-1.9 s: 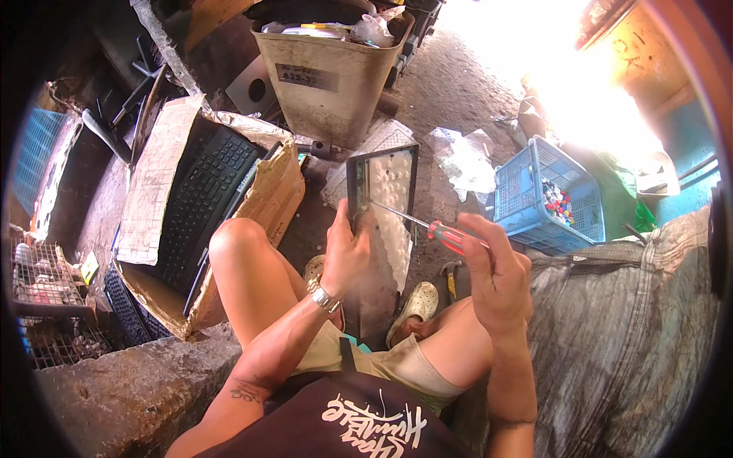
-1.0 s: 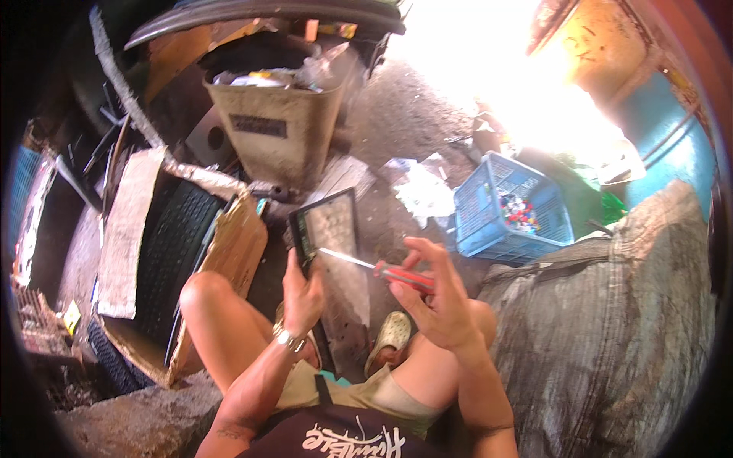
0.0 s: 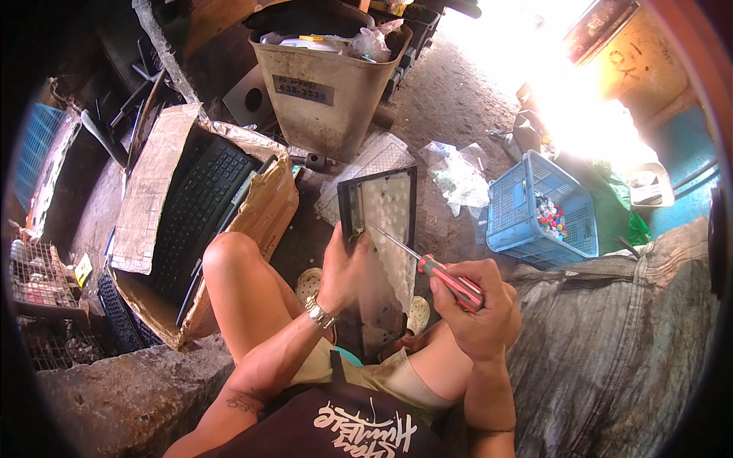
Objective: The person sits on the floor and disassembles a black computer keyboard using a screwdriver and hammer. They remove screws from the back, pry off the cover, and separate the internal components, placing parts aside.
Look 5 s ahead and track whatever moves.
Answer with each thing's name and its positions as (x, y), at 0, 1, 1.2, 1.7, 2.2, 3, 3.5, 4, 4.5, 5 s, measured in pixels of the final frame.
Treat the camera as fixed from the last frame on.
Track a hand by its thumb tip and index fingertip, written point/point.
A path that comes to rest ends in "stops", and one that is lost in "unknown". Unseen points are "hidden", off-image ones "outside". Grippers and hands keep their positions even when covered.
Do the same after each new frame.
red-handled screwdriver: (429, 266) (439, 242) (431, 251) (432, 253) (397, 263) (395, 276) (400, 264) (403, 255) (401, 250) (395, 269)
black keyboard casing: (378, 261) (376, 257) (367, 247) (371, 258) (361, 260) (366, 274) (366, 271) (353, 265) (353, 261) (360, 263)
white rubber keypad membrane: (391, 229) (387, 234) (375, 228) (381, 247) (372, 244) (376, 256) (374, 257) (363, 250) (363, 247) (368, 250)
left hand: (366, 237)/(362, 222) (367, 239)/(360, 223) (361, 236)/(354, 225) (367, 247)/(359, 234) (355, 238)/(357, 228) (363, 239)/(362, 230) (365, 236)/(360, 229) (349, 229)/(344, 221) (347, 229)/(342, 220) (356, 230)/(351, 224)
right hand: (436, 279)/(452, 270) (450, 259)/(462, 253) (452, 256)/(437, 253) (440, 277)/(439, 242) (415, 275)/(407, 251) (400, 288)/(398, 266) (411, 283)/(409, 260) (430, 261)/(438, 239) (431, 262)/(435, 239) (407, 272)/(405, 256)

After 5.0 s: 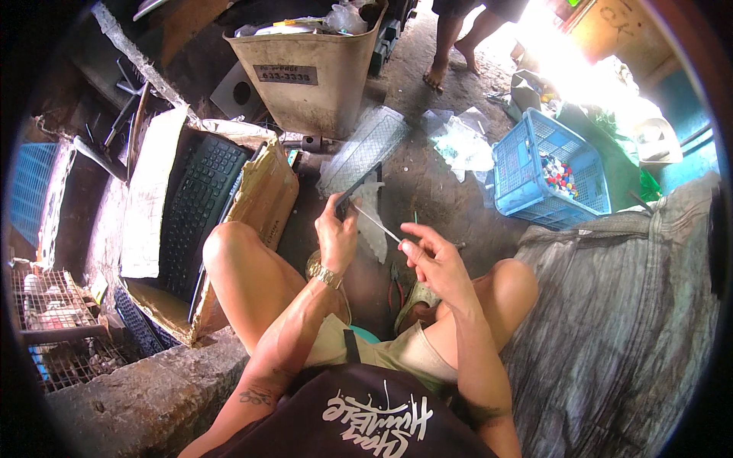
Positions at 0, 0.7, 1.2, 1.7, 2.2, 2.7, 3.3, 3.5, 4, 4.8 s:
red-handled screwdriver: (397, 239) (416, 250) (448, 201) (487, 137) (379, 230) (374, 227) (376, 225) (375, 227) (376, 226) (372, 211)
white rubber keypad membrane: (371, 223) (374, 217) (372, 211) (375, 224) (368, 216) (365, 217) (366, 216) (366, 216) (367, 216) (364, 198)
left hand: (356, 205)/(351, 199) (358, 200)/(361, 186) (347, 193)/(355, 186) (361, 197)/(359, 190) (347, 183)/(350, 188) (345, 184)/(349, 185) (349, 185)/(351, 186) (349, 186)/(351, 186) (348, 186)/(350, 188) (344, 186)/(352, 199)
right hand: (410, 241)/(407, 225) (391, 247)/(394, 221) (375, 218)/(375, 216) (455, 142)/(448, 150) (385, 237)/(386, 234) (382, 233)/(385, 235) (386, 232)/(386, 235) (385, 234)/(384, 236) (385, 232)/(385, 236) (371, 215)/(378, 205)

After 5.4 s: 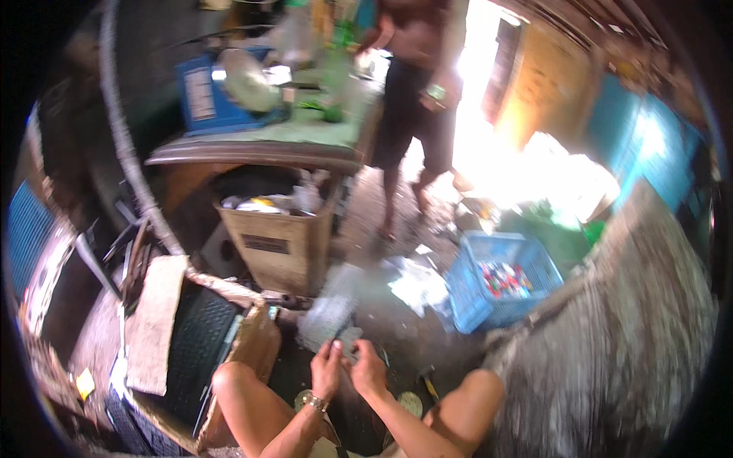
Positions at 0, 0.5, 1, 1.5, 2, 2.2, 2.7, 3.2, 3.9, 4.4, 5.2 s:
red-handled screwdriver: hidden hidden (384, 384) (376, 360) hidden hidden hidden hidden hidden hidden hidden
black keyboard casing: (346, 384) (344, 382) (335, 370) (345, 375) (342, 369) (346, 374) (335, 365) (337, 366) (339, 366) (347, 371) (352, 377)
white rubber keypad membrane: (349, 340) (348, 338) (338, 354) (358, 345) (344, 352) (371, 357) (449, 276) (417, 290) stops
small green and tan circuit board: hidden hidden hidden hidden hidden hidden (315, 348) (315, 345) (336, 347) (353, 349) (372, 361)
left hand: (337, 342)/(340, 346) (336, 341)/(333, 338) (315, 337)/(314, 338) (339, 348)/(328, 337) (327, 347)/(318, 345) (323, 342)/(319, 346) (306, 337)/(302, 338) (311, 342)/(311, 346) (320, 342)/(326, 352) (333, 345)/(331, 345) (348, 348)/(340, 342)
right hand: (345, 356)/(352, 351) (344, 358)/(347, 353) (380, 347)/(374, 354) (417, 308)/(401, 309) (345, 350)/(354, 336) (372, 346)/(376, 345) (447, 243)/(454, 244) (352, 325)/(349, 316) (333, 348)/(340, 336) (348, 351)/(352, 354) (368, 365)/(369, 347)

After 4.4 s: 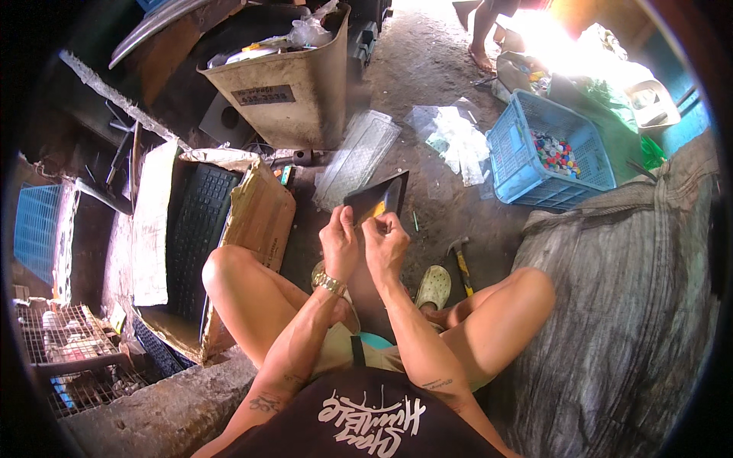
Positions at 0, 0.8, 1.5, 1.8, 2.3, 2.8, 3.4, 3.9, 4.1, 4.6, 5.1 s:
red-handled screwdriver: hidden hidden (394, 266) (365, 248) (426, 274) hidden hidden (519, 246) (499, 242) (476, 250) (440, 233)
black keyboard casing: (366, 240) (372, 248) (365, 242) (364, 226) (358, 233) (363, 248) (338, 234) (71, 225) (45, 284) hidden hidden
small green and tan circuit board: (374, 212) (397, 228) (428, 171) (371, 137) hidden hidden hidden hidden hidden hidden hidden
translucent plastic circuit sheet: hidden hidden hidden hidden hidden hidden (448, 213) (485, 181) (472, 195) (417, 189) (382, 146)
left hand: (349, 208)/(347, 207) (368, 211)/(359, 203) (352, 193)/(342, 183) (357, 193)/(346, 188) (344, 210)/(335, 198) (361, 216)/(354, 207) (318, 194)/(310, 196) unknown
right hand: (368, 215)/(373, 218) (392, 233)/(394, 210) (444, 187)/(451, 164) (372, 128)/(381, 105) (408, 198)/(412, 187) (373, 208)/(386, 205) (464, 194)/(461, 201) (563, 183)/(559, 173) (534, 180)/(529, 170) (465, 159)/(461, 167) (444, 159)/(434, 175)

